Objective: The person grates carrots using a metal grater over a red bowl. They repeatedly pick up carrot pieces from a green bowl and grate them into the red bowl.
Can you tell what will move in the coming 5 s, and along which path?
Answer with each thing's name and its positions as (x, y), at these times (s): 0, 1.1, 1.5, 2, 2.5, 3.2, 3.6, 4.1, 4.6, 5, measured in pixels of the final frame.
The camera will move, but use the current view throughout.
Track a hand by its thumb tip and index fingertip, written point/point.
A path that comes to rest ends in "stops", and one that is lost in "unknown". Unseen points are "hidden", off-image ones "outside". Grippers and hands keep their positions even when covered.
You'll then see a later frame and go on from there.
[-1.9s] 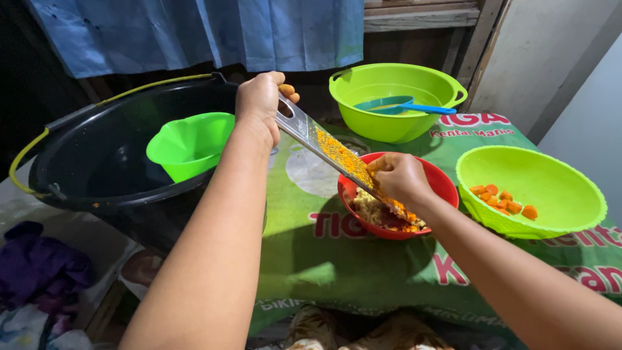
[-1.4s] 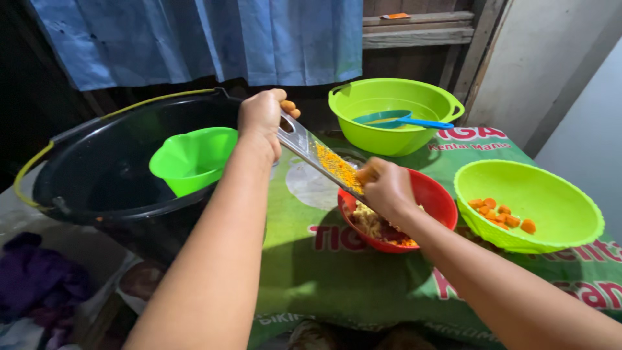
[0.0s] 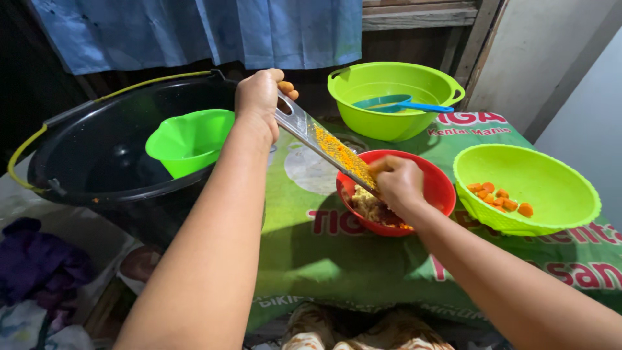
orange carrot piece: hidden hidden hidden (386, 135) (384, 179) (345, 149) (363, 160) (362, 161) (357, 154) (376, 172)
left hand: (279, 72)/(285, 78) (279, 73)/(285, 78) (280, 72)/(286, 77) (280, 69)/(285, 73) (280, 71)/(286, 75) (274, 83)/(282, 71) stops
right hand: (386, 176)/(371, 168) (471, 188)/(468, 177) (470, 187)/(472, 185) (392, 137)/(390, 134) (380, 173)/(379, 170) (351, 150)/(351, 145) (367, 163)/(365, 159) (367, 164)/(364, 160) (360, 156)/(359, 152) (374, 168)/(374, 167)

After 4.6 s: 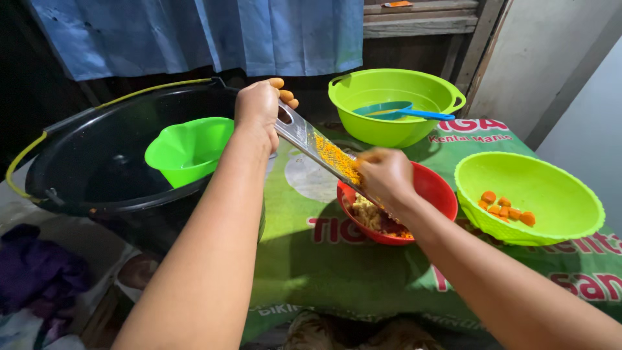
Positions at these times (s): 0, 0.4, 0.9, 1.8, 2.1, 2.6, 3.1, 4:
orange carrot piece: (357, 163) (376, 181) (374, 179) (368, 176) (345, 157) (352, 162) (347, 157) (381, 184)
right hand: (359, 166)/(359, 162) (373, 177)/(374, 176) (373, 177)/(370, 169) (373, 175)/(369, 173) (354, 160)/(350, 160) (358, 165)/(354, 162) (354, 160)/(348, 158) (380, 180)/(379, 180)

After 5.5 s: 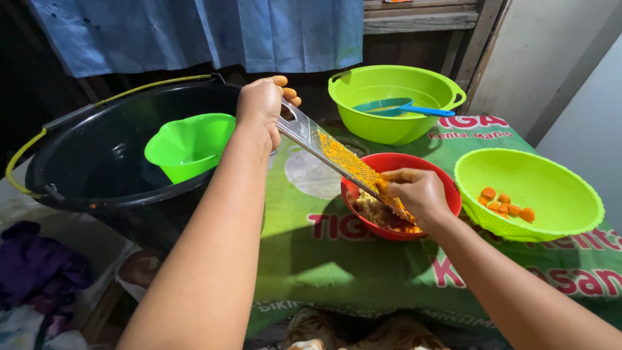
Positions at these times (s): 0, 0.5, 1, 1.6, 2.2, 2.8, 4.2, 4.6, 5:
orange carrot piece: (383, 184) (350, 158) (355, 159) (376, 177) (383, 180) (384, 187) (358, 166) (347, 158) (361, 166)
right hand: (386, 187)/(382, 177) (362, 162)/(353, 152) (364, 163)/(358, 155) (383, 175)/(373, 167) (395, 186)/(383, 176) (384, 184)/(378, 178) (366, 171)/(359, 161) (363, 169)/(354, 158) (369, 173)/(362, 165)

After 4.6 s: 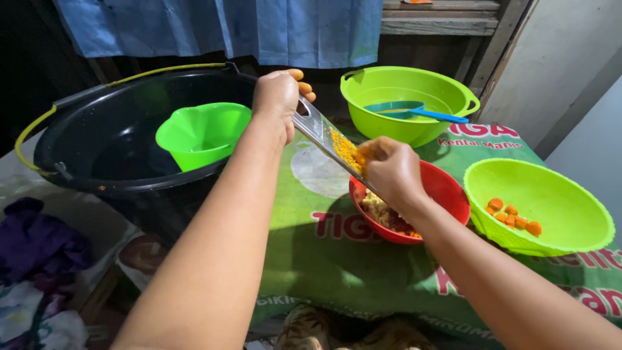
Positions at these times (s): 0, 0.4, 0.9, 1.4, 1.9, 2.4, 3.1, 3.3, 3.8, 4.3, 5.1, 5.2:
orange carrot piece: (360, 156) (374, 165) (368, 159) (364, 156) (373, 157) (385, 174) (364, 153) (357, 150) (354, 146) (349, 142) (373, 163) (399, 183)
right hand: (376, 168)/(367, 156) (381, 173)/(374, 163) (381, 168)/(369, 156) (377, 165)/(365, 153) (380, 160)/(373, 151) (388, 176)/(383, 170) (371, 161)/(363, 152) (364, 155)/(360, 148) (368, 151)/(361, 144) (363, 151)/(356, 143) (381, 163)/(376, 156) (404, 180)/(400, 180)

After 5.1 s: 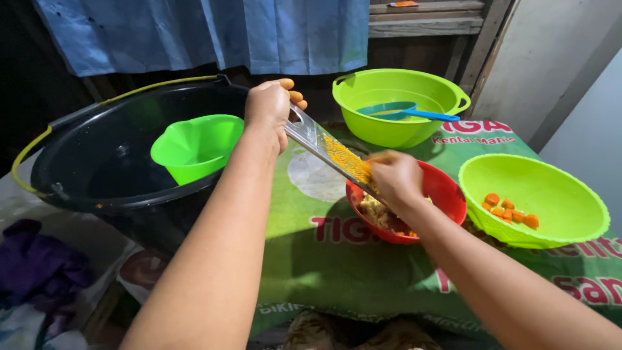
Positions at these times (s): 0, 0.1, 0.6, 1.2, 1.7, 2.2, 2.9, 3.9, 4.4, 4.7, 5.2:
orange carrot piece: (367, 166) (394, 185) (382, 180) (386, 179) (389, 179) (382, 173) (385, 176) (374, 176) (377, 179) (358, 161) (350, 152)
right hand: (375, 166)/(370, 159) (399, 182)/(396, 182) (387, 185)/(384, 179) (387, 181)/(383, 176) (396, 184)/(387, 178) (387, 176)/(379, 168) (390, 179)/(384, 173) (379, 182)/(376, 174) (384, 184)/(379, 173) (375, 171)/(362, 157) (369, 160)/(351, 146)

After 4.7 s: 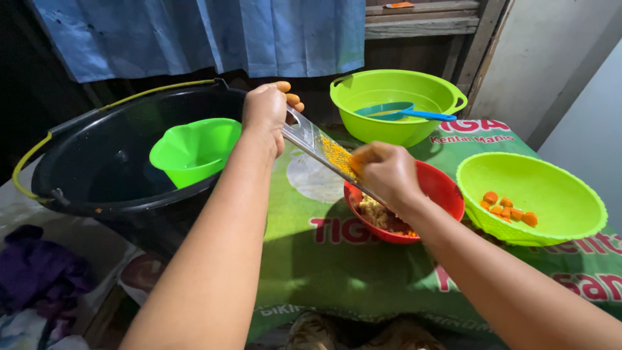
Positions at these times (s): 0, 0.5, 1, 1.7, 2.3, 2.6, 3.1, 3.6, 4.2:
orange carrot piece: (355, 162) (346, 154) (344, 150) (361, 162) (381, 176) (336, 148) (335, 148) (342, 155) (349, 159)
right hand: (372, 173)/(358, 159) (365, 162)/(348, 148) (364, 160)/(349, 148) (376, 171)/(361, 158) (388, 178)/(376, 169) (358, 156)/(340, 144) (355, 156)/(340, 143) (361, 164)/(347, 153) (360, 167)/(350, 155)

